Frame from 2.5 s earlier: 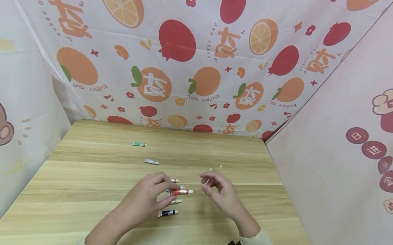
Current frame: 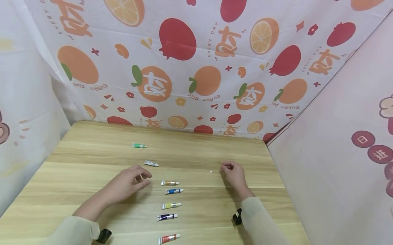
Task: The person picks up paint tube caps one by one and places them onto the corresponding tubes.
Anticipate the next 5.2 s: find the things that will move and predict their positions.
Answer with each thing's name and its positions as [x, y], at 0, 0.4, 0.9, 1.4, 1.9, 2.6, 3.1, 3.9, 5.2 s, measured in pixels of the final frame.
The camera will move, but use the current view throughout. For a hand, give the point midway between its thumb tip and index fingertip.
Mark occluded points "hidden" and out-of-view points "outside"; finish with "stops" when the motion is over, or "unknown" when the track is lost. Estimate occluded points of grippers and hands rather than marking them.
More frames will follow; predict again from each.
white paint tube: [151, 163] [151, 163] [151, 163] [151, 163] [151, 163] [150, 162] [156, 160] [178, 173] [186, 178]
small white tube cap: [222, 165] [220, 163] [210, 164] [206, 166] [206, 172] [206, 172] [207, 173] [201, 177] [198, 180]
left hand: [140, 181] [139, 173] [136, 163] [138, 160] [140, 162] [139, 163] [146, 163] [166, 176] [175, 181]
right hand: [211, 167] [209, 165] [199, 165] [194, 167] [194, 172] [195, 172] [196, 172] [190, 176] [186, 179]

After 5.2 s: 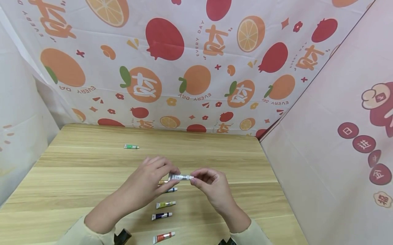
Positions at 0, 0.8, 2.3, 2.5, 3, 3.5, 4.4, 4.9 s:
white paint tube: [180, 177] [179, 177] [180, 178] [179, 177] [179, 178] [174, 188] [164, 241] outside
small white tube cap: [192, 178] [191, 178] [191, 178] [191, 177] [191, 178] [185, 188] [174, 240] outside
left hand: [168, 181] [169, 181] [167, 182] [167, 182] [167, 182] [162, 192] [155, 244] outside
right hand: [180, 179] [180, 178] [182, 177] [180, 180] [178, 181] [190, 170] [197, 167] [194, 171]

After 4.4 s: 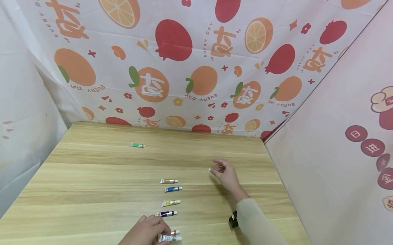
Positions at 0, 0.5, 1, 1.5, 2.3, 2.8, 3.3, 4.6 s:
green paint tube: [138, 145] [138, 145] [138, 145] [138, 145] [138, 145] [138, 145] [138, 146] [146, 147]
small white tube cap: [209, 169] [209, 169] [209, 170] [211, 168] [217, 163] [215, 169] [218, 170] [214, 171]
left hand: [160, 242] outside [153, 230] [137, 186] [124, 155] [125, 146] [127, 145] [136, 150]

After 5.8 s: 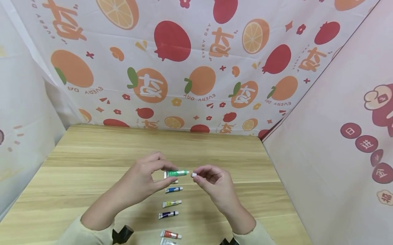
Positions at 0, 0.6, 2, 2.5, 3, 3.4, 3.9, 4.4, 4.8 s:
green paint tube: [176, 174] [181, 177] [181, 176] [182, 176] [180, 174] [181, 175] [183, 176] [182, 177] [175, 165]
small white tube cap: [194, 175] [193, 176] [195, 174] [195, 176] [193, 173] [194, 174] [195, 175] [194, 177] [185, 165]
left hand: [166, 178] [169, 182] [171, 180] [171, 181] [170, 178] [171, 180] [173, 181] [172, 181] [165, 170]
right hand: [183, 177] [182, 178] [183, 177] [182, 178] [183, 174] [183, 177] [183, 176] [182, 176] [187, 169]

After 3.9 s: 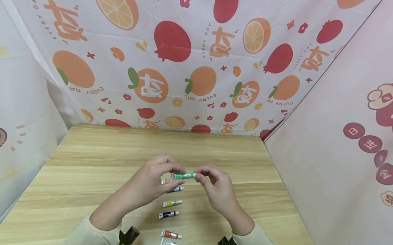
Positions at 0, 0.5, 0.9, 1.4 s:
green paint tube: [183, 176] [182, 178] [176, 165] [171, 167]
small white tube cap: [195, 176] [194, 177] [185, 165] [178, 168]
left hand: [173, 181] [172, 181] [166, 170] [160, 169]
right hand: [183, 177] [182, 177] [187, 169] [192, 182]

